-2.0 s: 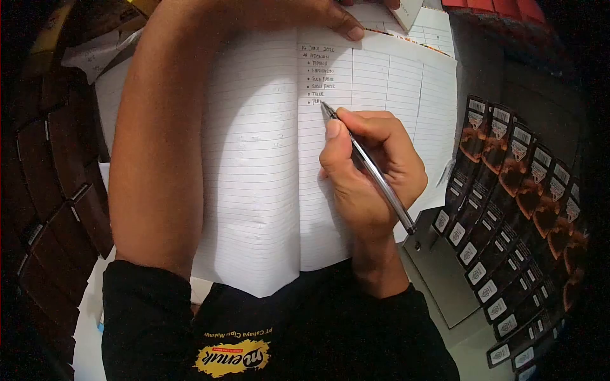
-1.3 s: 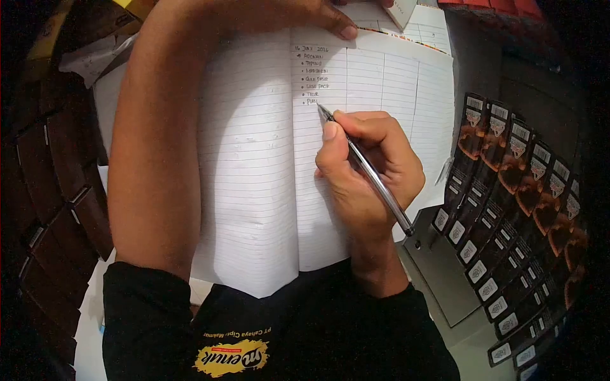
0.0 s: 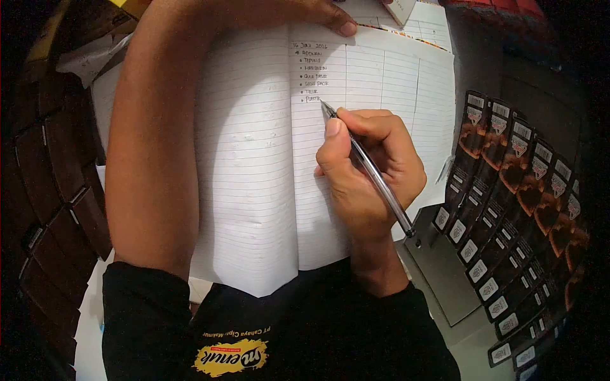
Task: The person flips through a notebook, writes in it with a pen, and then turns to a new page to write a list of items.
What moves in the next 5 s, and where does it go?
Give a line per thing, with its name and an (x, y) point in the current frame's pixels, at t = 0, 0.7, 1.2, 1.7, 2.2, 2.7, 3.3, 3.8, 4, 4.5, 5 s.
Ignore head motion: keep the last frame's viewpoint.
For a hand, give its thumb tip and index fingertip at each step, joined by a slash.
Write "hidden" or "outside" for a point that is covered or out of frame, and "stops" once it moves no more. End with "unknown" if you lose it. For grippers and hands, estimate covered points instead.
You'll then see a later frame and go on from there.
clear black ballpoint pen: (369, 168) (371, 167) (372, 168) (373, 168) (379, 174) (357, 176) (353, 172) (357, 173) (356, 172) (359, 175) (360, 174)
left hand: (368, 41)/outside (372, 43)/outside (368, 43)/outside (367, 43)/outside (367, 39)/outside (358, 34)/outside (361, 41)/outside (370, 40)/outside (363, 46)/outside (363, 45)/(384, 1) (365, 41)/outside
right hand: (327, 128)/(338, 121) (328, 127)/(340, 120) (331, 129)/(344, 121) (332, 129)/(344, 120) (337, 132)/(351, 121) (316, 140)/(325, 125) (311, 135)/(323, 121) (311, 136)/(325, 124) (310, 136)/(324, 125) (316, 136)/(329, 126) (316, 137)/(330, 127)

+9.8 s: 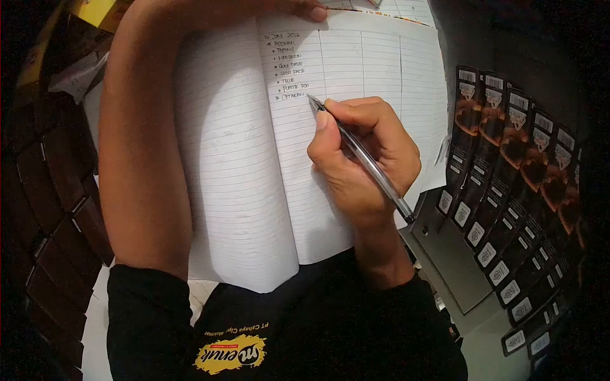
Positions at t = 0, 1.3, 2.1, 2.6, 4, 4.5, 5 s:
clear black ballpoint pen: (361, 157) (363, 158) (365, 168) (346, 169) (344, 167) stops
right hand: (315, 121)/(328, 111) (317, 119)/(332, 111) (320, 129)/(337, 109) (298, 138)/(310, 118) (300, 137)/(311, 118) (300, 136)/(309, 121) (302, 131)/(312, 118)

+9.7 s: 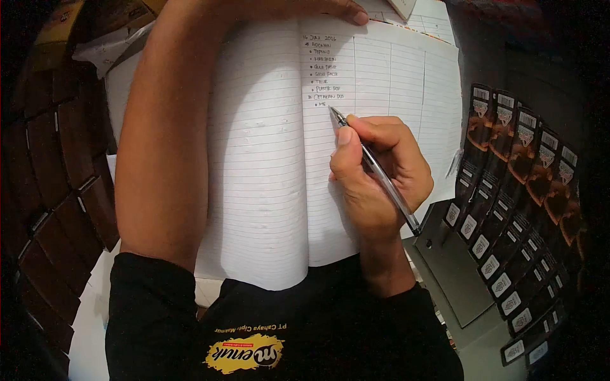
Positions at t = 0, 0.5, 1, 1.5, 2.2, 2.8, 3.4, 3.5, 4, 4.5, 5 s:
clear black ballpoint pen: (374, 169) (375, 169) (376, 172) (376, 171) (377, 171) (378, 181) (378, 183) (384, 193) (430, 135) (408, 117) (406, 112)
left hand: (376, 29)/outside (375, 29)/outside (377, 30)/outside (376, 33)/outside (375, 33)/outside (373, 29)/outside (364, 29)/(384, 2) (371, 29)/(387, 1) (367, 29)/outside (364, 25)/outside outside

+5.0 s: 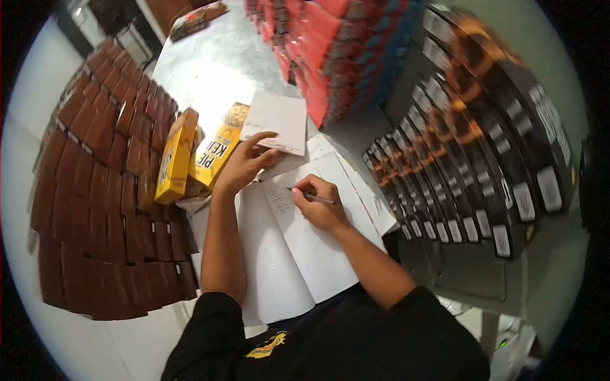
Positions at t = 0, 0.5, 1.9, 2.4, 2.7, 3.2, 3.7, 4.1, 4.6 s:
clear black ballpoint pen: (312, 196) (311, 197) (334, 181) (319, 187) (321, 187) (325, 187) (332, 195) (343, 222) (344, 234)
open lined notebook: (283, 236) (283, 236) (283, 236) (283, 236) (283, 236) (283, 236) (288, 245) (292, 263) (292, 271)
left hand: (278, 153)/(278, 140) (304, 94)/(304, 64) outside/(189, 366) (267, 343)/(262, 338) unknown
right hand: (294, 192)/(297, 192) (296, 195)/(299, 194) (314, 174)/(314, 177) (305, 188)/(309, 187) unknown

